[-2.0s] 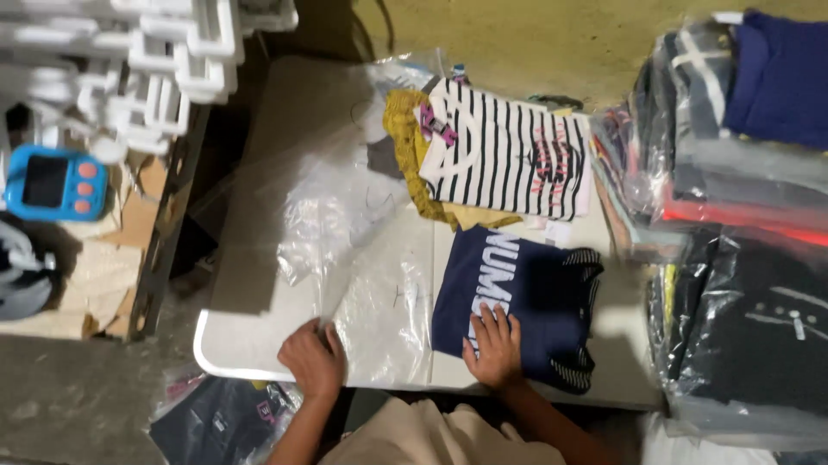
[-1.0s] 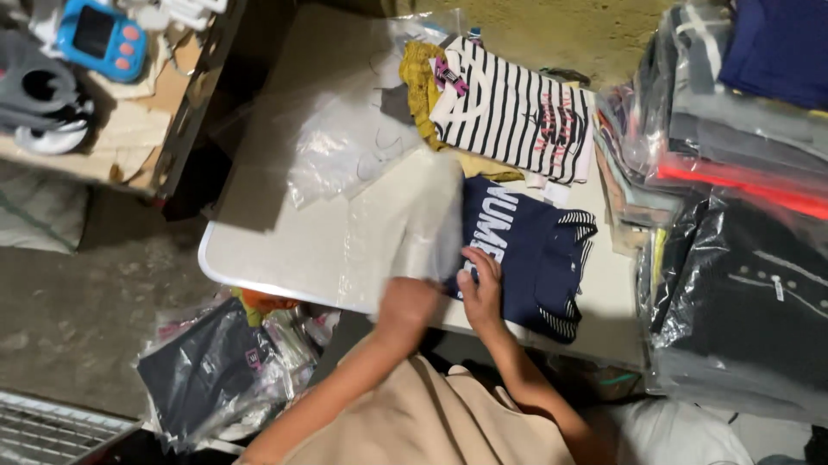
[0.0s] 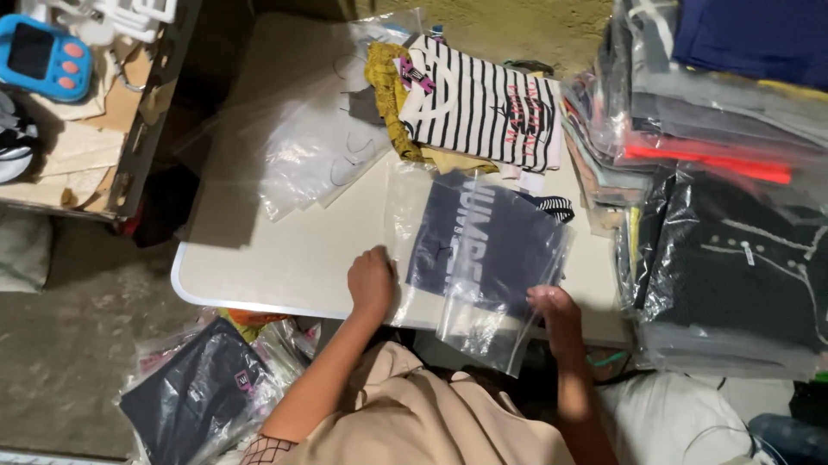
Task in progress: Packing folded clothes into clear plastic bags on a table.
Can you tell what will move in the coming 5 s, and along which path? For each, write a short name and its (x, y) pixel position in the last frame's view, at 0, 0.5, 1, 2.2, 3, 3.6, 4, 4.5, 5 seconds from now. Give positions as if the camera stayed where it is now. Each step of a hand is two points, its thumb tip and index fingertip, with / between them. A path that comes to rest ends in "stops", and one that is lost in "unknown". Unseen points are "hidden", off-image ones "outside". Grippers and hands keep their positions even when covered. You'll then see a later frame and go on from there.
navy NUMBER shirt: (486, 245) (486, 245) (486, 245) (486, 245) (486, 245) (486, 245) (524, 236) (454, 248) (427, 236)
clear plastic bag: (476, 262) (377, 209) (363, 203) (356, 211) (356, 204) (347, 199) (359, 192) (335, 200) (343, 175)
left hand: (394, 262)/(381, 249) (227, 162)/(229, 164) (427, 285)/(417, 252) (409, 281)/(404, 260) (365, 227)/(367, 220) (372, 204)/(370, 194) (397, 241)/(405, 228) (380, 219)/(382, 212) (362, 249)/(363, 224)
right hand: (551, 289)/(538, 286) (498, 240)/(493, 232) (446, 265)/(438, 258) (481, 339)/(472, 344) (446, 241)/(446, 242) (428, 230)/(442, 214) (512, 241)/(527, 214) (397, 269)/(388, 243) (376, 229)/(371, 205)

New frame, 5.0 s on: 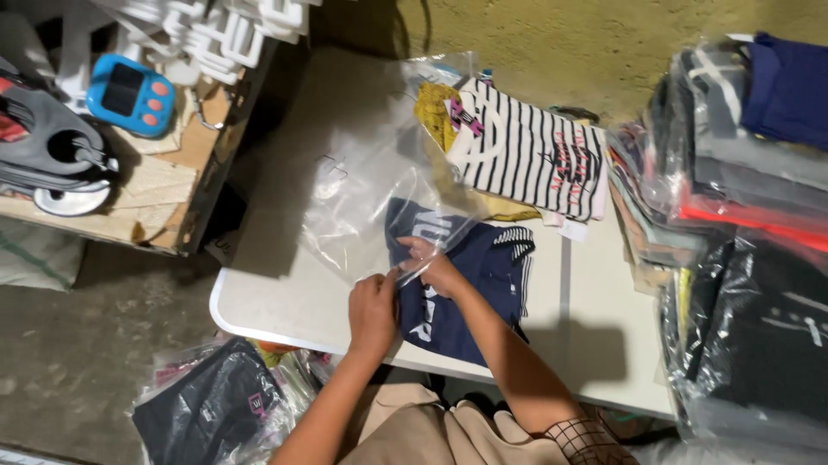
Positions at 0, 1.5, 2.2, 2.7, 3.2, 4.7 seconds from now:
navy NUMBER shirt: (458, 282) (439, 312) (425, 295) (413, 276) (413, 248) (440, 286)
clear plastic bag: (382, 217) (412, 231) (401, 235) (401, 249) (416, 251) (444, 301)
left hand: (394, 294)/(399, 269) (372, 336)/(379, 304) (375, 352)/(382, 318) (372, 357)/(380, 320) (382, 369)/(396, 338) (370, 416)/(378, 392)
right hand: (404, 266)/(400, 241) (392, 251)/(401, 227) (411, 228)/(406, 217) (409, 243)/(410, 240) (454, 210)/(478, 180) (432, 269)/(453, 238)

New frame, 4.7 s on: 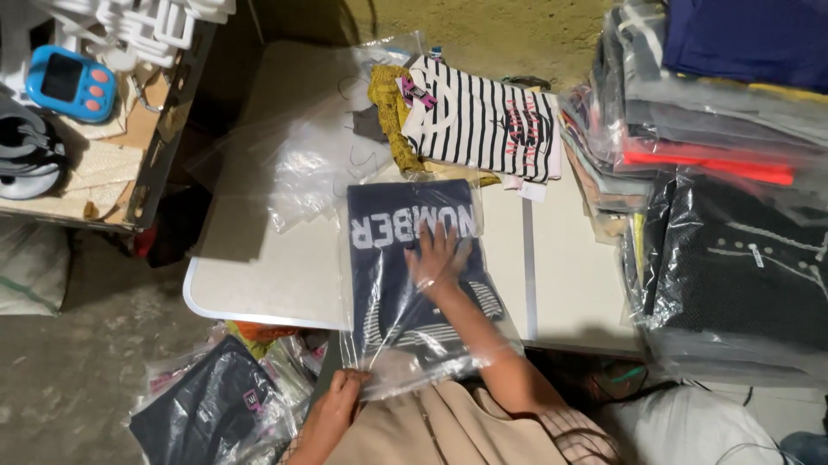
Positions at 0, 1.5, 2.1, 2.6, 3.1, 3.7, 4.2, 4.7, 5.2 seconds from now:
navy NUMBER shirt: (418, 269) (418, 288) (426, 205) stops
clear plastic bag: (420, 282) (418, 297) (425, 219) (427, 207) (425, 209) (423, 220) (419, 221) (417, 217) (416, 215)
left hand: (358, 400)/(364, 377) (372, 256)/(338, 238) (394, 224)/(370, 198) (414, 295)/(406, 257) (358, 298)/(336, 277) (362, 303)/(361, 299) (434, 333)/(438, 320) (453, 309)/(454, 304) (477, 303)/(473, 299)
right hand: (407, 253)/(425, 221) (468, 259)/(489, 256) (477, 224)/(495, 206) (443, 293)/(449, 260) (507, 292)/(506, 274) (482, 337)/(483, 315) (496, 316)/(489, 313) (494, 302)/(494, 300) (496, 304)/(495, 300)

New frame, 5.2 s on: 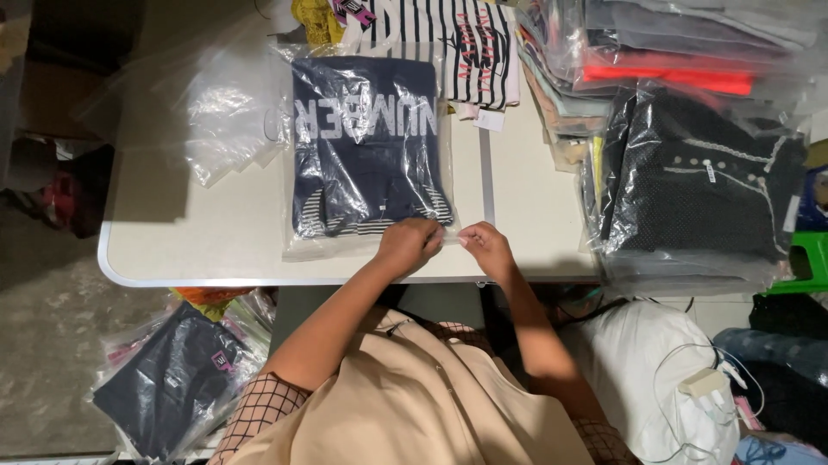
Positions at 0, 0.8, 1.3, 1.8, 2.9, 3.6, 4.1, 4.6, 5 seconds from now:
left hand: (440, 238)/(436, 234) (451, 238)/(445, 236) (432, 237)/(427, 235) (437, 241)/(430, 241) (414, 246)/(413, 245) (405, 250)/(400, 248) (386, 252)/(383, 252) (389, 254)/(385, 257) (374, 257)/(375, 256)
right hand: (462, 239)/(461, 236) (458, 239)/(459, 237) (460, 237)/(462, 234) (453, 239)/(445, 240) (432, 242)/(430, 242) (426, 243)/(418, 247) (405, 250)/(404, 246) (407, 248)/(403, 253) (391, 252)/(388, 253)

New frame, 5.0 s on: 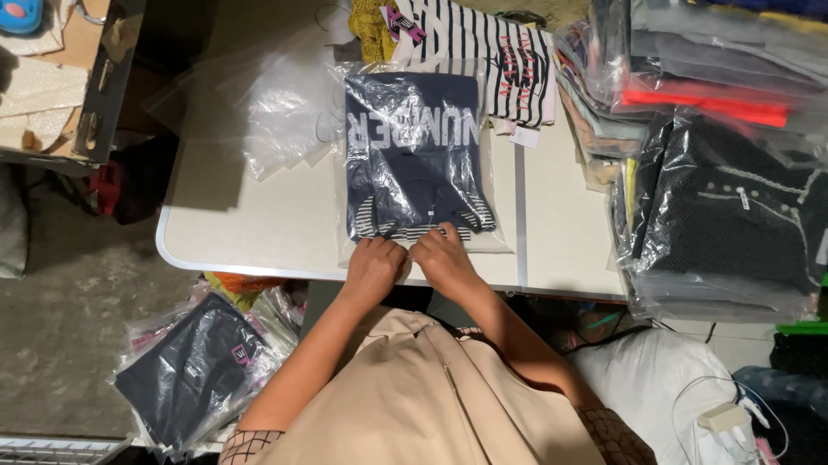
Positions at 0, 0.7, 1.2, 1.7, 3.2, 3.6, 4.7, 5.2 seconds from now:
navy NUMBER shirt: (417, 156) (417, 156) (417, 156) (417, 156) (417, 156) (417, 156) (368, 208) (396, 214)
clear plastic bag: (417, 164) (418, 166) (415, 165) (416, 165) (415, 170) (418, 170) (364, 222) (386, 225)
left hand: (401, 260)/(401, 258) (388, 265)/(386, 262) (385, 268)/(384, 267) (371, 271)/(367, 266) (352, 278)/(350, 273) (352, 280)/(351, 278) (226, 286)/(226, 286) (342, 293)/(346, 283)
right hand: (417, 257)/(415, 257) (406, 262)/(406, 257) (406, 259)/(401, 263) (384, 265)/(382, 264) (379, 268)/(374, 271) (376, 275)/(371, 277) (480, 223)/(487, 214) (444, 183)/(459, 156)

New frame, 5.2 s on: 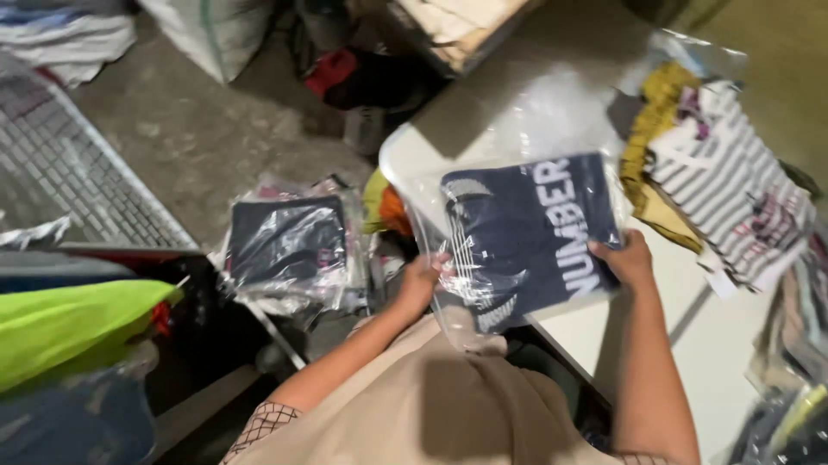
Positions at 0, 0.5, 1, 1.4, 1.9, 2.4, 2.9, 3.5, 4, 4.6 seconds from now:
navy NUMBER shirt: (530, 239) (368, 228) (324, 230) stops
clear plastic bag: (515, 242) (354, 228) (326, 229) stops
black and white striped shirt: (727, 187) (727, 187) (727, 187) (727, 187) (681, 197) (723, 217) (613, 278) (603, 276) (582, 302) (572, 306)
left hand: (439, 266)/(446, 260) (261, 242)/(263, 219) (228, 247)/(214, 240) (462, 254)/(479, 239) (583, 261)/(595, 239) (587, 257)/(598, 239) (551, 222)/(554, 212) (504, 284)/(496, 272) (557, 215)/(566, 208) (519, 134)/(511, 110)
right hand: (591, 246)/(622, 234) (440, 246)/(451, 229) (404, 276)/(404, 269) (624, 276)/(625, 271) (687, 273)/(697, 285) (730, 315)/(738, 302) (504, 301)/(487, 302) (614, 286)/(633, 276) (568, 340)/(576, 353) (557, 289)/(589, 274)

